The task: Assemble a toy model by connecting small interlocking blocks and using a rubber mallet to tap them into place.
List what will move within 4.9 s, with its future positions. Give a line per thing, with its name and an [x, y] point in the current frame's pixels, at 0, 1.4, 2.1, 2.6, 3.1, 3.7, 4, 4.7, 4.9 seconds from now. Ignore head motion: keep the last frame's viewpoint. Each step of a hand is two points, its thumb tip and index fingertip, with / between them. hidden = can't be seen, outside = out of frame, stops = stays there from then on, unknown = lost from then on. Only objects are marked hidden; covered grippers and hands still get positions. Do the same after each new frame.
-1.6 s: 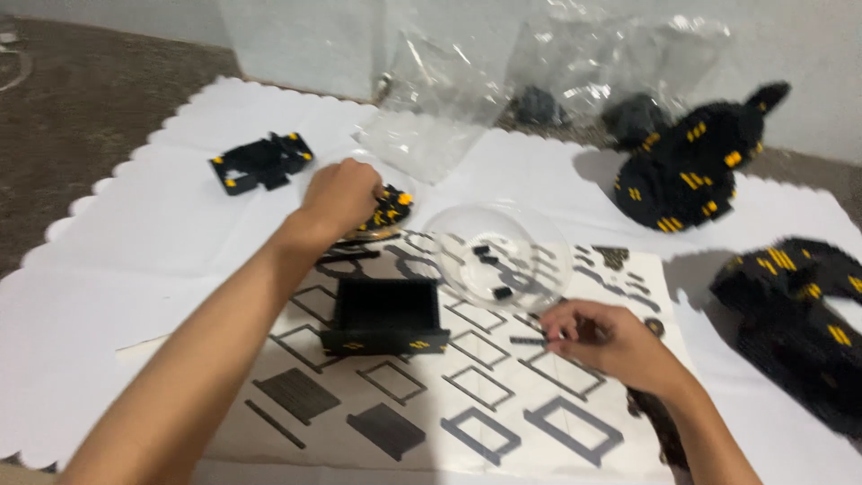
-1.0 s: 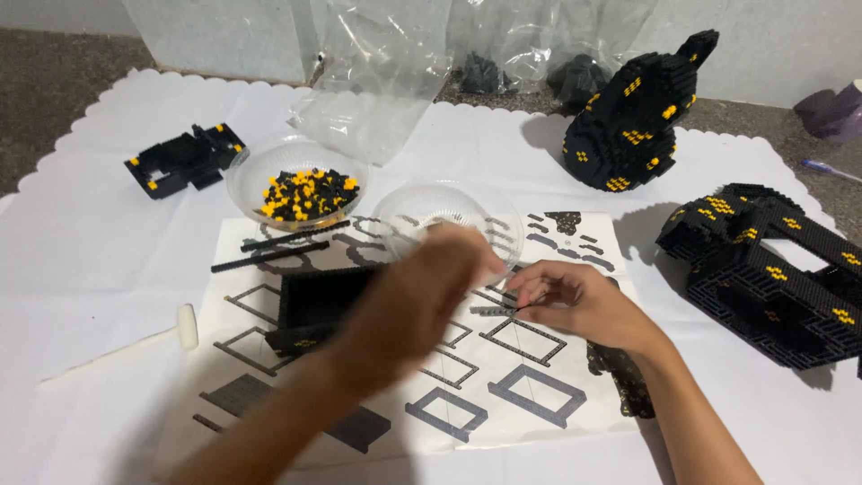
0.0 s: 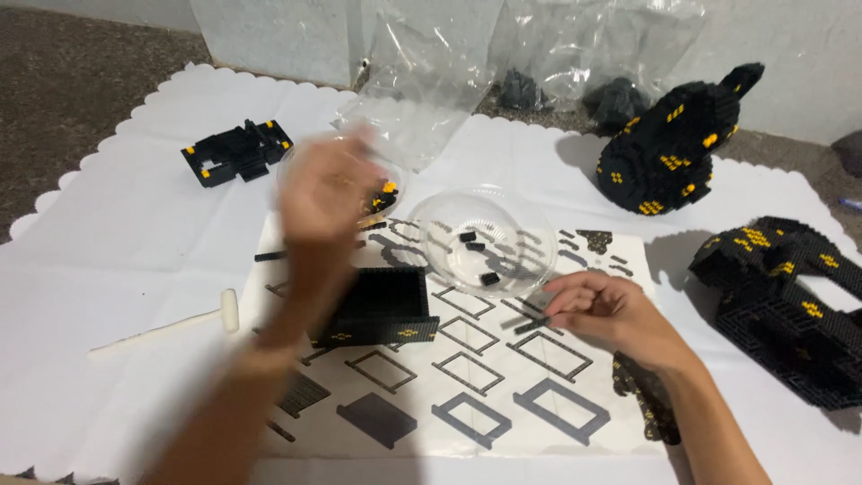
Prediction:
short black block strip: [535, 323] [535, 330] [549, 298] [533, 303] [535, 307] [538, 301] [551, 293] [539, 316] [537, 312]
tiny black block: hidden [359, 126] [502, 284] [508, 300] [513, 303] [499, 298] [503, 296] [516, 305] [517, 306]
left hand: [361, 160]/[373, 147] [355, 115]/[369, 116] [502, 289]/[513, 282] [507, 303]/[517, 294] [508, 304]/[518, 297] [505, 307]/[510, 291] [510, 308]/[514, 298] stops
right hand: [563, 327]/[544, 291] [559, 325]/[535, 305] [582, 300]/[573, 269] [564, 309]/[556, 285] [564, 316]/[552, 284] [552, 314]/[536, 294] [562, 305]/[548, 289] [554, 324]/[541, 310] [553, 323]/[542, 309]

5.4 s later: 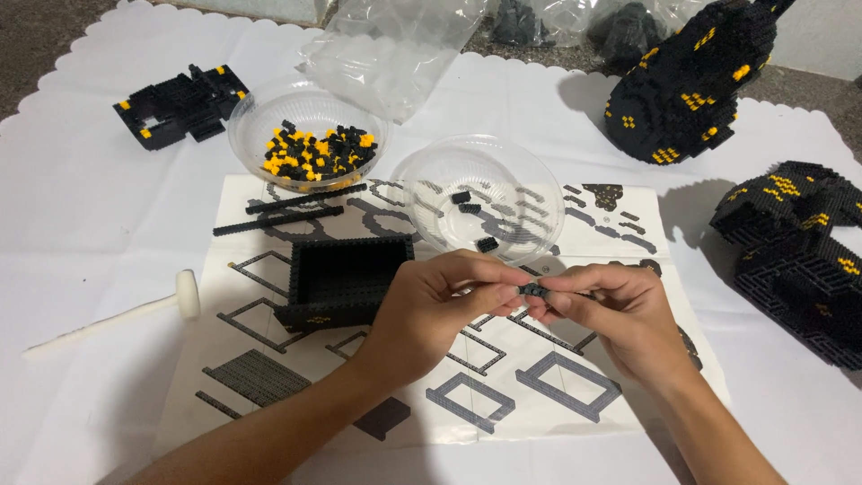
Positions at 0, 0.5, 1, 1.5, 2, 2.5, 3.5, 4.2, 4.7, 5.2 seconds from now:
small white mallet: [123, 314] [123, 314] [123, 314] [123, 314] [123, 314] [130, 323] [501, 333] [543, 341] [544, 347] [502, 324]
short black block strip: [539, 291] [538, 290] [538, 293] [537, 295] [538, 305] [523, 323] [518, 338] [519, 337] [519, 339] [526, 331]
left hand: [511, 293]/[524, 279] [509, 291]/[523, 281] [509, 295]/[522, 284] [512, 296]/[526, 284] [503, 318]/[510, 271] [118, 339]/[107, 297] [442, 385]/[479, 324] [467, 373]/[536, 323] [462, 384]/[521, 332] [440, 382]/[480, 319]
right hand: [555, 304]/[544, 287] [555, 303]/[545, 288] [554, 306]/[542, 291] [554, 309]/[542, 292] [550, 313]/[538, 298] [541, 328]/[530, 319] [549, 338]/[525, 304] [561, 339]/[539, 297] stops

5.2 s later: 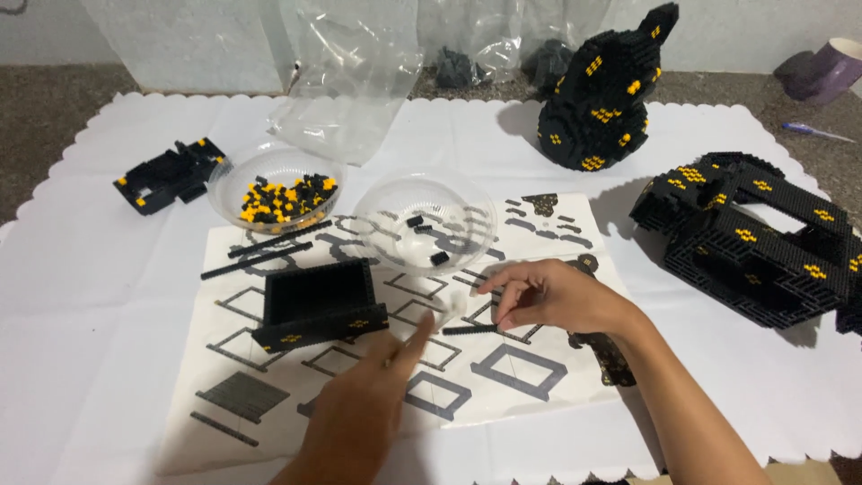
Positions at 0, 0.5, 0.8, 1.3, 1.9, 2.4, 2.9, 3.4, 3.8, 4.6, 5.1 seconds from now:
small white mallet: [436, 321] [450, 333] [196, 312] [167, 330] [135, 349] stops
short black block strip: [470, 329] [481, 333] [475, 299] [475, 291] [472, 290] [459, 285] [475, 292] [463, 299] [481, 319] stops
left hand: [396, 380]/[423, 320] [389, 396]/[440, 330] [186, 368]/[196, 318] [192, 339]/[200, 291] [472, 305]/[470, 282] [467, 298]/[465, 272] [460, 305]/[465, 287] [405, 249]/[412, 236] [426, 230]/[429, 233] [492, 278]/[500, 268] [450, 207]/[459, 199]
right hand: [502, 327]/[479, 301] [501, 328]/[479, 303] [511, 308]/[490, 287] [515, 296]/[503, 272] [522, 297]/[514, 271] [498, 301]/[484, 275] [498, 307]/[486, 280] [482, 310]/[473, 297] [478, 302]/[472, 294] [486, 296]/[492, 299] [497, 279]/[487, 280]

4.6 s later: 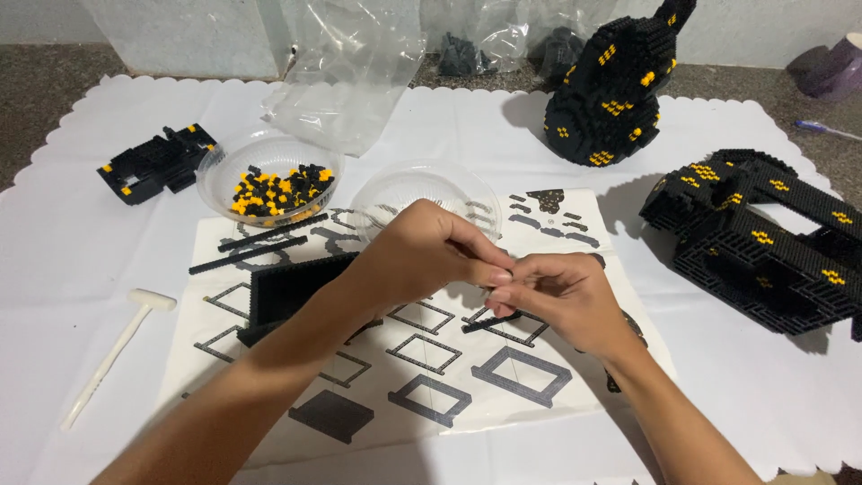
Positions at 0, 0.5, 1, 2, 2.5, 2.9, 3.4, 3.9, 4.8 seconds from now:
short black block strip: [490, 322] [490, 322] [490, 322] [506, 290] [504, 278] [511, 265] [520, 258] [522, 254] [537, 253]
small black brick: hidden [508, 261] [480, 262] [451, 285] [451, 277] [442, 265] [442, 274] [443, 273] [451, 277]
left hand: [497, 279]/[505, 268] [453, 201]/[462, 193] [483, 271]/[485, 261] [462, 291]/[470, 285] [463, 287]/[463, 271] [449, 275]/[449, 263] [457, 281]/[458, 266] [453, 280]/[457, 263] [456, 287]/[458, 270]
right hand: [490, 297]/[496, 301] [501, 279]/[491, 280] [481, 328]/[476, 308] [489, 302]/[491, 266] [478, 298]/[477, 266] [491, 277]/[486, 261] [502, 267]/[498, 247] [518, 254]/[501, 245] [506, 264]/[515, 233]

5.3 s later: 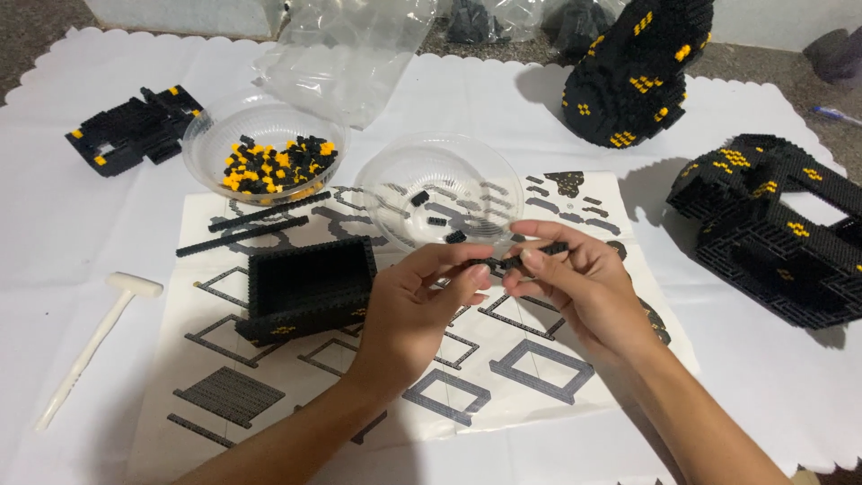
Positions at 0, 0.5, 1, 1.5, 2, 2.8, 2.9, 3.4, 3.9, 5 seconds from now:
small white mallet: [94, 338] [94, 338] [94, 338] [94, 338] [94, 338] [420, 359] [449, 360] [472, 324] [487, 311] [498, 330]
short black block strip: [535, 255] [533, 261] [531, 263] [530, 273] [519, 301] [506, 314] [507, 316] [515, 317] [511, 320] [534, 329]
left hand: [485, 271]/[490, 255] [483, 268]/[489, 249] [484, 269]/[488, 250] [482, 274]/[486, 260] [414, 336]/[416, 296] [300, 439]/[316, 408] [394, 421]/[416, 371] [398, 400]/[447, 326] [410, 396]/[460, 312] [418, 408]/[471, 327]
right hand: [523, 258]/[516, 230] [518, 263]/[513, 242] [518, 268]/[512, 245] [515, 281]/[512, 255] [518, 311]/[509, 301] [529, 318]/[516, 296] [529, 319]/[516, 296] [531, 320]/[521, 298] [533, 320]/[522, 296] [575, 332]/[564, 309]

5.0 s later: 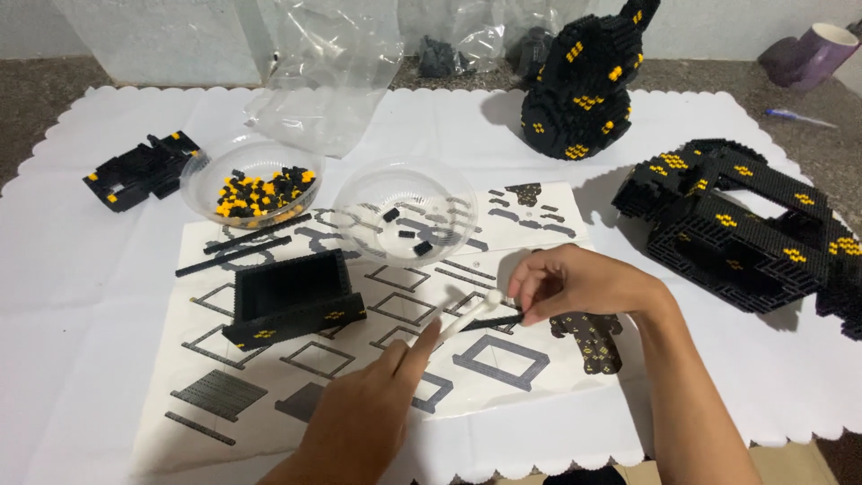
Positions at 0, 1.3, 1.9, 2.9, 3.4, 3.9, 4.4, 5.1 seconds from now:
small white mallet: [455, 323] [429, 302] [451, 304] [437, 310] [436, 299] [445, 323] [436, 310] [435, 310]
short black block strip: [490, 322] [471, 309] [475, 308] [470, 306] [471, 307] [475, 310] [476, 313] [465, 321]
left hand: [388, 396]/[431, 321] [388, 370]/[417, 303] [385, 370]/[428, 306] [377, 376]/[418, 305] [382, 376]/[417, 304] [379, 383]/[430, 315] [388, 361]/[418, 308] [391, 359]/[419, 307]
right hand: [526, 322]/[516, 303] [504, 308]/[499, 295] [504, 309]/[497, 293] [505, 312]/[496, 295] [505, 310]/[497, 293] [510, 319]/[494, 293] [509, 325]/[490, 294] [501, 317]/[486, 301]

